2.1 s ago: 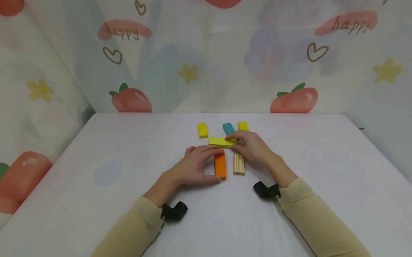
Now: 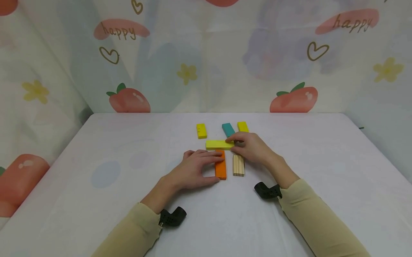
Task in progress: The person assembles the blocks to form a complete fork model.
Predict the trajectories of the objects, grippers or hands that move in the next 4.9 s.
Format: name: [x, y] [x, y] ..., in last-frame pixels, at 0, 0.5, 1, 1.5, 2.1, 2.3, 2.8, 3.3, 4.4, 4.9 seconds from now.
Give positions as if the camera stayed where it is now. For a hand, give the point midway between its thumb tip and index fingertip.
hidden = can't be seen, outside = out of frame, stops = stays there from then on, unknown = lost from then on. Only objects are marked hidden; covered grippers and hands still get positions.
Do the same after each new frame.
right hand: [237, 145] [236, 146] [235, 146] [235, 146] [236, 146] [236, 146] [240, 143] [240, 149] [244, 166] [243, 166]

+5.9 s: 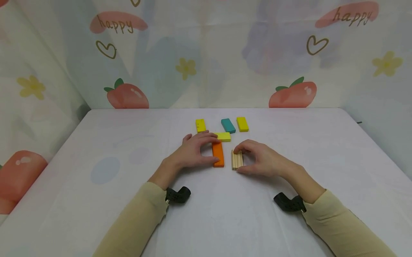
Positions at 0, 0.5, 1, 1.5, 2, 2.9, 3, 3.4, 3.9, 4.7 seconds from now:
striped natural wood block: [238, 159] [237, 159] [237, 159] [236, 159] [233, 162] [227, 171] [226, 171] [225, 174] [224, 176] [223, 180]
right hand: [243, 161] [242, 161] [243, 161] [242, 161] [238, 164] [233, 173] [233, 174] [231, 176] [231, 178] [229, 183]

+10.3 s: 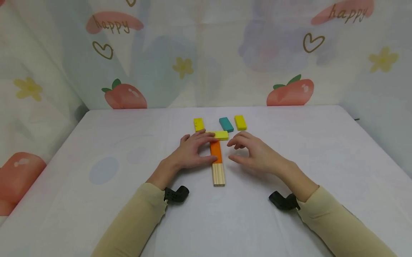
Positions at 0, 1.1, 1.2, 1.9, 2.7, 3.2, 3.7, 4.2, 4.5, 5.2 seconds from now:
right hand: [237, 153] [239, 131] [239, 130] [242, 122] stops

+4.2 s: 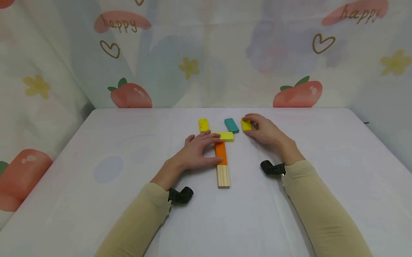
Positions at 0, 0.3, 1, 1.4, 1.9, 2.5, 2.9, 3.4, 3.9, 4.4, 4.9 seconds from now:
short yellow block: [247, 125] [246, 125] [243, 125] [241, 125] [239, 125] [236, 125] [234, 125] stops
teal block: [232, 126] [232, 126] [232, 126] [231, 125] [229, 125] [227, 125] [225, 125] stops

